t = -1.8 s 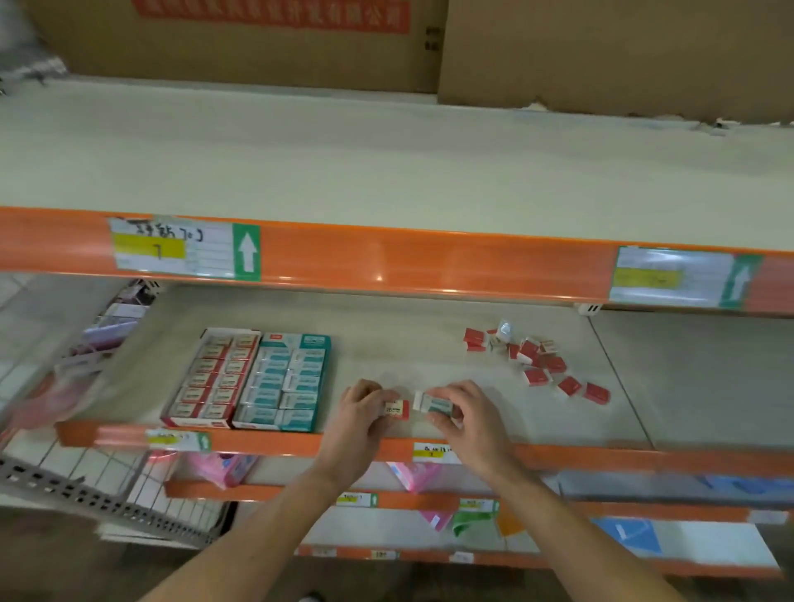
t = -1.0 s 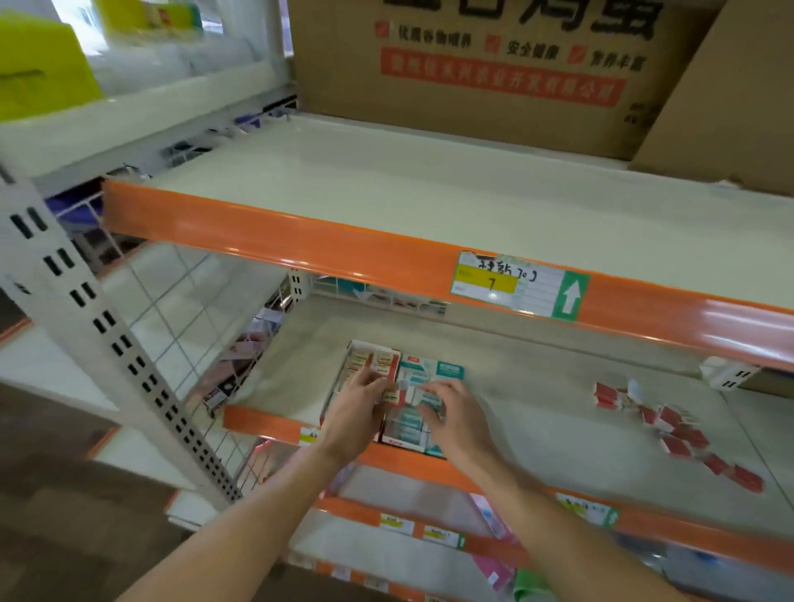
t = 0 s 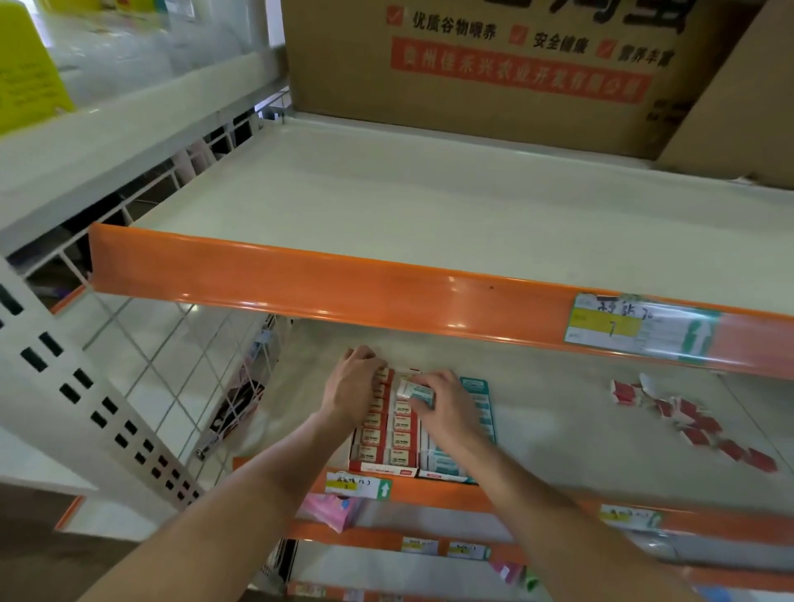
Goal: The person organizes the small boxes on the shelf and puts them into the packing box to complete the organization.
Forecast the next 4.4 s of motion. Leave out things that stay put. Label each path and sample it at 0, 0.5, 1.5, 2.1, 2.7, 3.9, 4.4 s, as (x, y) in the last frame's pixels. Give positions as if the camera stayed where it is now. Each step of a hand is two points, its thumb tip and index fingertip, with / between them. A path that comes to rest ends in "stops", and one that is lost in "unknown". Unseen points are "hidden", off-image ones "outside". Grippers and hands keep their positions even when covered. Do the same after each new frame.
small teal box: (416, 392) (436, 413) hidden hidden hidden hidden hidden
small red box: (695, 437) (695, 437) (695, 437) (695, 437) (695, 437) (673, 466) (662, 463)
small red box: (732, 449) (732, 449) (732, 449) (732, 449) (732, 449) (724, 472) (715, 472)
left hand: (379, 370)/(385, 370) (395, 389)/(402, 380) (438, 424)/(448, 407) (510, 434)/(518, 423) (623, 480)/(622, 469) (698, 473)/(686, 456) (678, 477)/(670, 453)
right hand: (410, 393)/(414, 375) (430, 419)/(433, 399) (479, 459)/(486, 436) (537, 459)/(539, 448) (663, 478)/(660, 455) (717, 470)/(722, 450) (711, 472)/(708, 457)

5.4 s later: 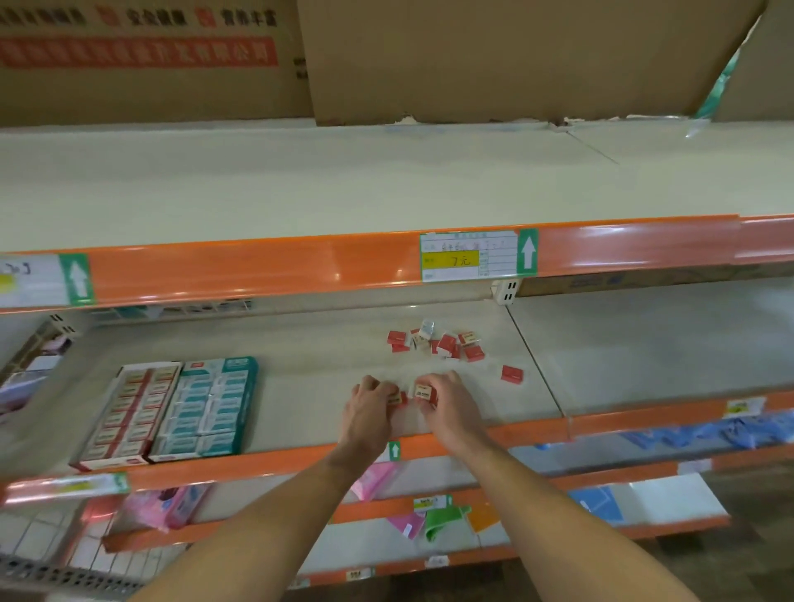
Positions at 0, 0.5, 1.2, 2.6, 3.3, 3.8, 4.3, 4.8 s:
small red box: (397, 398) (292, 396) (175, 401) (130, 372) hidden hidden hidden hidden
small red box: (424, 392) (328, 390) (205, 392) (154, 369) hidden hidden hidden hidden
left hand: (385, 407)/(397, 390) (280, 401)/(289, 382) (160, 409)/(169, 390) (120, 370)/(122, 376) (130, 368)/(141, 358) (258, 371)/(274, 358) (356, 384)/(370, 364) (397, 367)/(410, 341)
right hand: (418, 400)/(418, 379) (321, 400)/(320, 384) (196, 400)/(205, 382) (154, 371)/(164, 353) (183, 371)/(191, 355) (300, 377)/(306, 363) (403, 380)/(409, 356) (437, 372)/(428, 358)

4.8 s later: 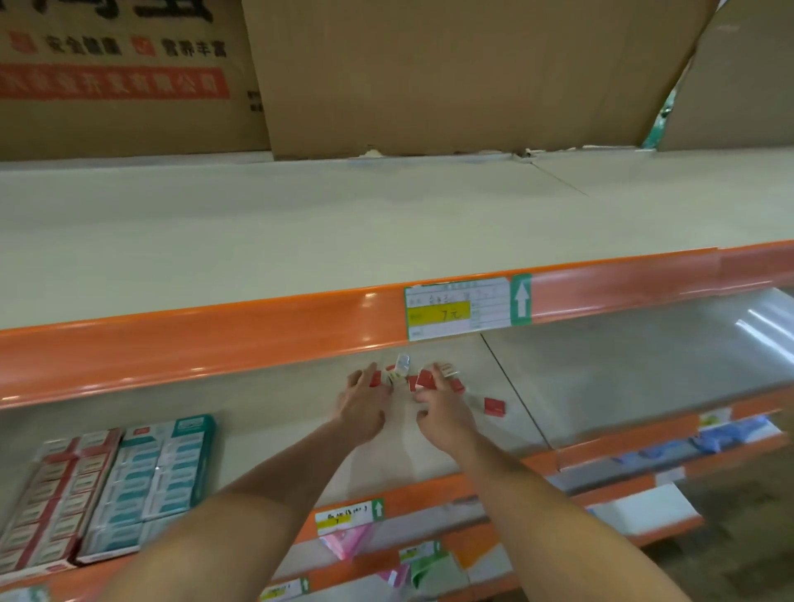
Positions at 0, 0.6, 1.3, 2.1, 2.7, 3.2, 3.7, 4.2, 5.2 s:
small red box: (375, 377) (356, 415) (354, 444) (285, 453) (156, 467) (47, 498) hidden hidden hidden
small red box: (426, 379) (393, 415) (390, 436) (325, 440) (212, 457) (109, 485) (77, 484) hidden hidden
left hand: (379, 411)/(391, 381) (361, 422)/(362, 405) (365, 449)/(357, 427) (284, 462)/(283, 443) (153, 476)/(158, 460) (37, 508)/(51, 488) (16, 494)/(35, 486) (25, 469)/(38, 456) (138, 450)/(155, 433)
right hand: (422, 412)/(411, 397) (382, 425)/(393, 407) (380, 442)/(386, 429) (318, 450)/(321, 427) (200, 465)/(206, 444) (87, 495)/(101, 476) (59, 498)/(67, 482) (69, 468)/(90, 421) (189, 447)/(194, 423)

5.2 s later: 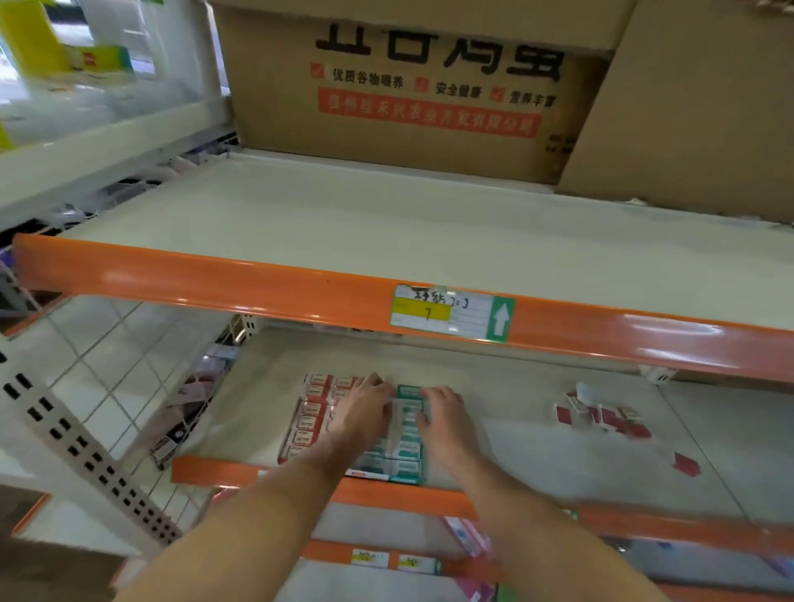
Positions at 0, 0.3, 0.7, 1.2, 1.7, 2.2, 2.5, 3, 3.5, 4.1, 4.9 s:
small red box: (563, 415) (563, 415) (563, 415) (569, 416) (553, 439) (538, 448) (540, 457) (545, 456) (524, 444) (448, 426) (323, 415)
small red box: (605, 417) (605, 417) (605, 417) (607, 418) (587, 437) (583, 449) (589, 460) (589, 458) (569, 452) (489, 430) (351, 412)
left hand: (390, 400)/(397, 390) (455, 418)/(464, 409) (527, 433)/(534, 423) (581, 449)/(585, 413) (570, 444)/(572, 439) (540, 437)/(541, 430) (554, 447)/(547, 429) (557, 461)/(552, 446) (529, 447)/(528, 429) (450, 424)/(452, 412) (321, 418)/(323, 409)
right hand: (419, 410)/(420, 392) (491, 432)/(489, 412) (561, 442)/(558, 418) (603, 451)/(604, 409) (593, 429)/(589, 418) (571, 460)/(583, 430) (579, 462)/(590, 439) (580, 460)/(583, 449) (562, 455)/(563, 443) (481, 433)/(485, 427) (343, 418)/(348, 399)

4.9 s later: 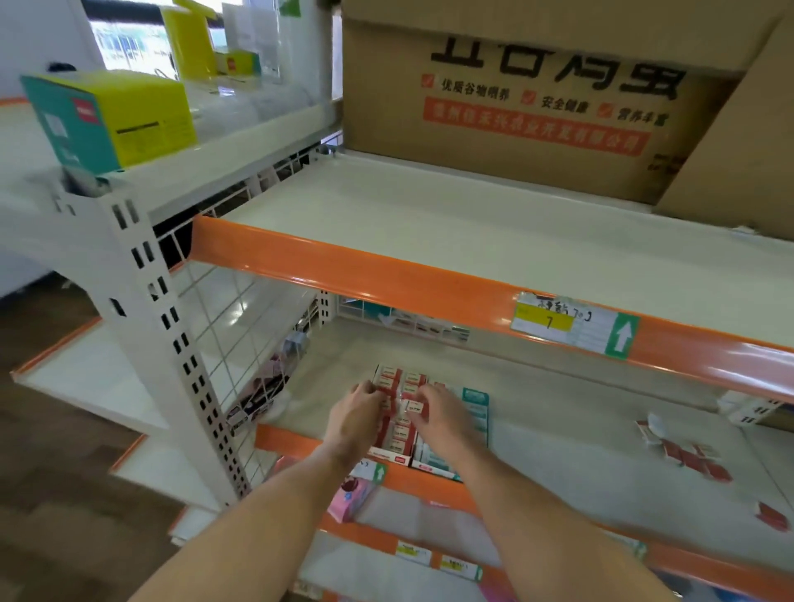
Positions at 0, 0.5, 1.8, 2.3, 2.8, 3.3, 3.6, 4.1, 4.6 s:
small red box: (717, 472) (717, 472) (717, 472) (717, 472) (717, 472) (727, 473) (731, 489) (699, 489) (679, 484)
small red box: (772, 516) (772, 516) (772, 516) (772, 516) (766, 511) (768, 516) (788, 509) (735, 499) (715, 496)
left hand: (389, 407)/(390, 399) (386, 392)/(392, 387) (538, 440)/(548, 433) (640, 477)/(649, 466) (699, 504)/(713, 478) (736, 501)/(740, 469) (736, 492)/(735, 489) (704, 494)/(711, 456) (687, 483)/(687, 473)
right hand: (408, 410)/(413, 393) (400, 402)/(410, 381) (560, 441)/(560, 432) (691, 489)/(688, 476) (776, 528)/(775, 501) (780, 526)/(786, 520) (793, 520)/(788, 501) (737, 501)/(736, 485) (713, 498)/(713, 483)

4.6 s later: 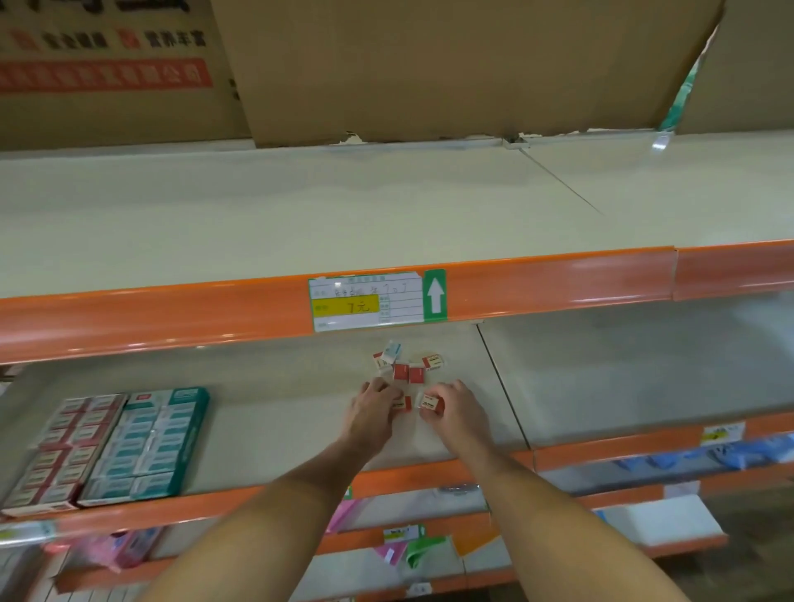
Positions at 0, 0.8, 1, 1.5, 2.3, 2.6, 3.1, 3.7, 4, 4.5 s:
small red box: (401, 403) (276, 408) (244, 410) (146, 428) (49, 455) hidden hidden hidden hidden hidden
small red box: (431, 402) (305, 405) (272, 407) (183, 419) (73, 456) (76, 449) hidden hidden hidden hidden
left hand: (397, 403)/(402, 392) (252, 415)/(269, 397) (218, 420)/(227, 398) (119, 442)/(120, 405) (19, 466)/(25, 438) (16, 459)/(21, 437) (67, 438)/(64, 415) (196, 415)/(203, 415) (265, 408)/(281, 398) (370, 408)/(381, 387)
right hand: (420, 407)/(426, 392) (293, 409)/(298, 396) (259, 413)/(265, 400) (161, 428)/(173, 409) (41, 470)/(56, 452) (47, 460)/(56, 458) (87, 443)/(92, 445) (236, 412)/(242, 412) (312, 405)/(313, 403) (405, 394)/(409, 372)

